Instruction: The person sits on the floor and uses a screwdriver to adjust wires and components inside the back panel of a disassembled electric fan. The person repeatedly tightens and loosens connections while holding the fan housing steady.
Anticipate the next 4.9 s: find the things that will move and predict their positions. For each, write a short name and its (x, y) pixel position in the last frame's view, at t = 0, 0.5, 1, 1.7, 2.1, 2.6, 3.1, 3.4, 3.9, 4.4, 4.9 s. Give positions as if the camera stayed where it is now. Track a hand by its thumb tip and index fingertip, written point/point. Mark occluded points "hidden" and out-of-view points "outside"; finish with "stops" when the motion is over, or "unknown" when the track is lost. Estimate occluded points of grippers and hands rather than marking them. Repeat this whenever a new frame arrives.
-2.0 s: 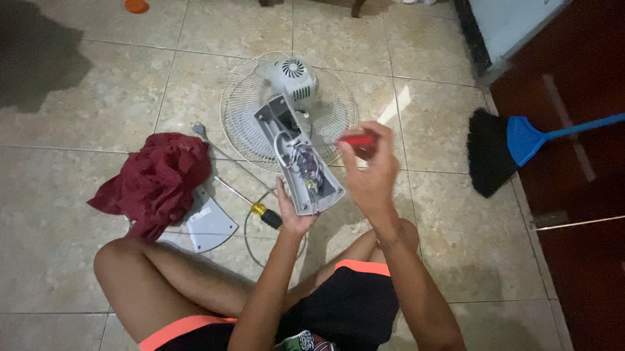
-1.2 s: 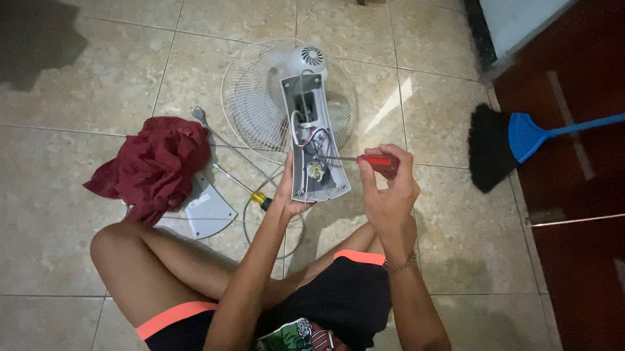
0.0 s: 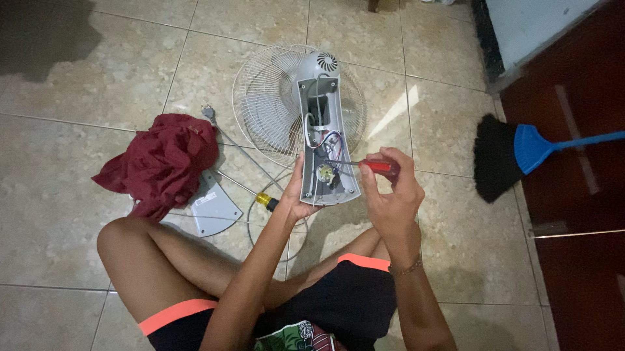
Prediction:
red-handled screwdriver: (365, 164) (338, 213) (339, 214) (338, 206) (340, 195) (343, 196) (349, 192) (339, 191) (351, 188) (354, 191) (356, 189)
right hand: (365, 166)/(383, 148) (331, 219)/(335, 204) (333, 218)/(341, 206) (332, 213)/(341, 201) (341, 213)/(346, 201) (345, 210)/(346, 198) (353, 203)/(360, 197) (338, 213)/(341, 199) (357, 201)/(359, 198) (365, 204)/(366, 199) (360, 204)/(377, 195)

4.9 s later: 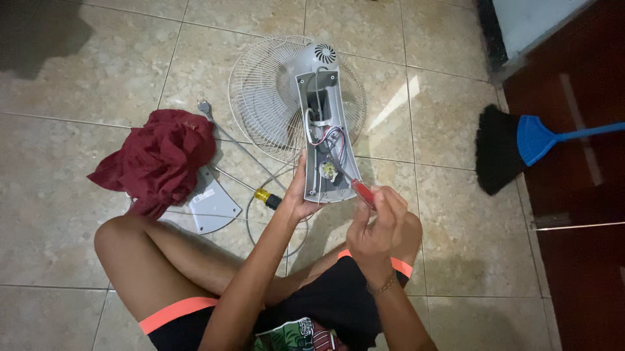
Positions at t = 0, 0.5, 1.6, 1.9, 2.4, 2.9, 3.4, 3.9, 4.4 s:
red-handled screwdriver: (357, 185) (358, 185) (358, 174) (364, 167) (354, 166) (353, 161) (348, 157) (364, 166) (362, 170)
right hand: (362, 200)/(379, 191) (365, 197)/(373, 188) (364, 183)/(368, 167) (377, 174)/(373, 156) (381, 173)/(366, 175) (391, 160)/(379, 180) (377, 166)/(381, 182) (406, 177)/(391, 168) (370, 171)/(381, 170)

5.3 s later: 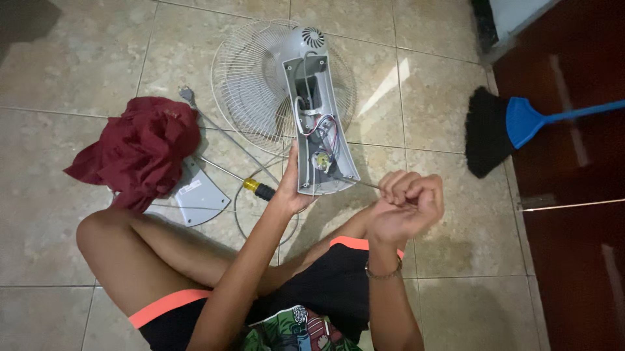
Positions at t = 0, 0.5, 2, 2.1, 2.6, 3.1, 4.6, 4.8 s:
red-handled screwdriver: (379, 188) (376, 184) (354, 180) (355, 180) (343, 177) (341, 177) (376, 200) (373, 186)
left hand: (292, 143)/(327, 147) (292, 144)/(328, 148) (299, 148)/(328, 148) (299, 149)/(328, 148) (301, 150)/(332, 154) (298, 148)/(330, 150) (325, 159)/(321, 147) (326, 158)/(320, 148)
right hand: (432, 189)/(413, 199) (435, 183)/(413, 192) (390, 166)/(382, 169) (379, 164)/(381, 172) (374, 178)/(381, 185) (368, 164)/(356, 178) (405, 224)/(381, 219) (404, 204)/(386, 202)

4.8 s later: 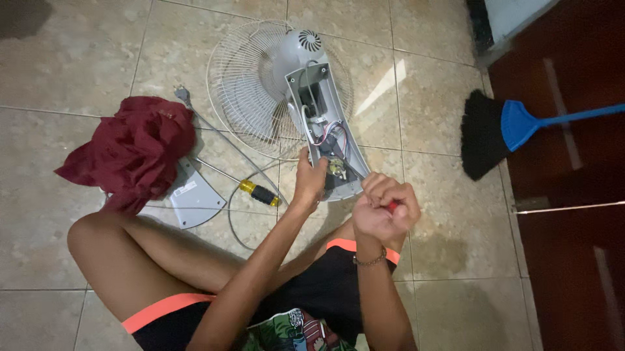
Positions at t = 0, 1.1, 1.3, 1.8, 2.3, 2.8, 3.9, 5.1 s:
grey electric fan with open housing: (314, 114) (317, 113) (322, 110) (328, 108) (327, 109) (326, 110) (325, 112) (321, 111)
red-handled screwdriver: (373, 189) (368, 190) (385, 180) (399, 176) (397, 174) (393, 174) (379, 148) (392, 149)
left hand: (324, 159)/(318, 148) (328, 157)/(323, 151) (337, 155)/(329, 149) (348, 151)/(336, 146) (348, 149)/(339, 147) (348, 150)/(341, 150) (344, 155)/(332, 149) (340, 154)/(333, 150)
right hand: (404, 207)/(386, 205) (392, 215)/(376, 207) (431, 193)/(410, 197) (447, 191)/(424, 191) (446, 190)/(424, 191) (441, 183)/(419, 188) (395, 128)/(385, 147) (413, 118)/(417, 119)

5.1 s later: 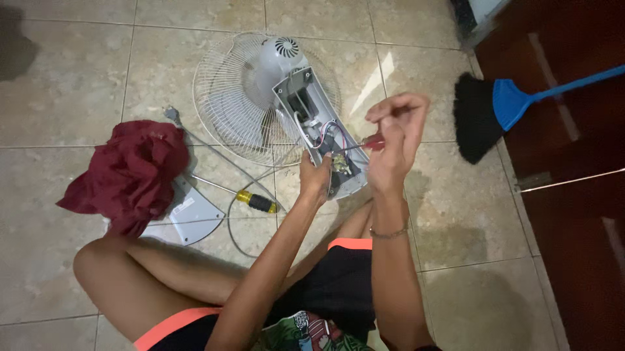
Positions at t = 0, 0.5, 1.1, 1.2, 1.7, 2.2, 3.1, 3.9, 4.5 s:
red-handled screwdriver: (366, 144) (377, 145) (376, 153) (367, 153) (367, 157) (346, 156) (358, 157) (354, 155) (328, 153)
right hand: (381, 112)/(387, 112) (377, 134)/(393, 130) (375, 142)/(395, 142) (368, 154)/(381, 145) (370, 166)/(392, 170) (377, 172)/(362, 160) (371, 175)/(386, 171) (379, 165)/(376, 156) (316, 164)/(335, 143)

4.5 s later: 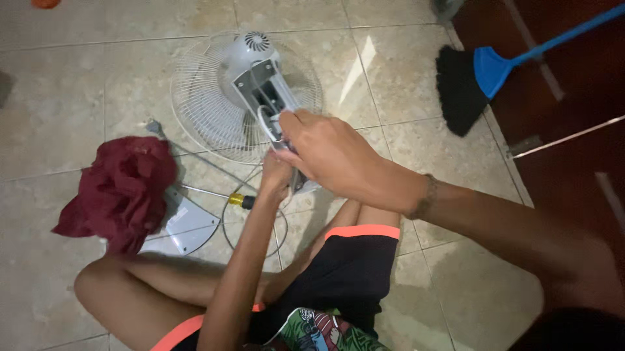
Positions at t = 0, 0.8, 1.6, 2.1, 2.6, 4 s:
red-handled screwdriver: (285, 145) (272, 143) (273, 144) (276, 143) (280, 144) (284, 141)
left hand: (294, 151)/(299, 148) (278, 160)/(275, 152) (280, 158)/(276, 146) (281, 159)/(278, 151) stops
right hand: (275, 158)/(292, 134) (262, 158)/(272, 134) (267, 150)/(250, 122) (269, 144)/(247, 125) (267, 143)/(246, 125) (279, 135)/(262, 114)

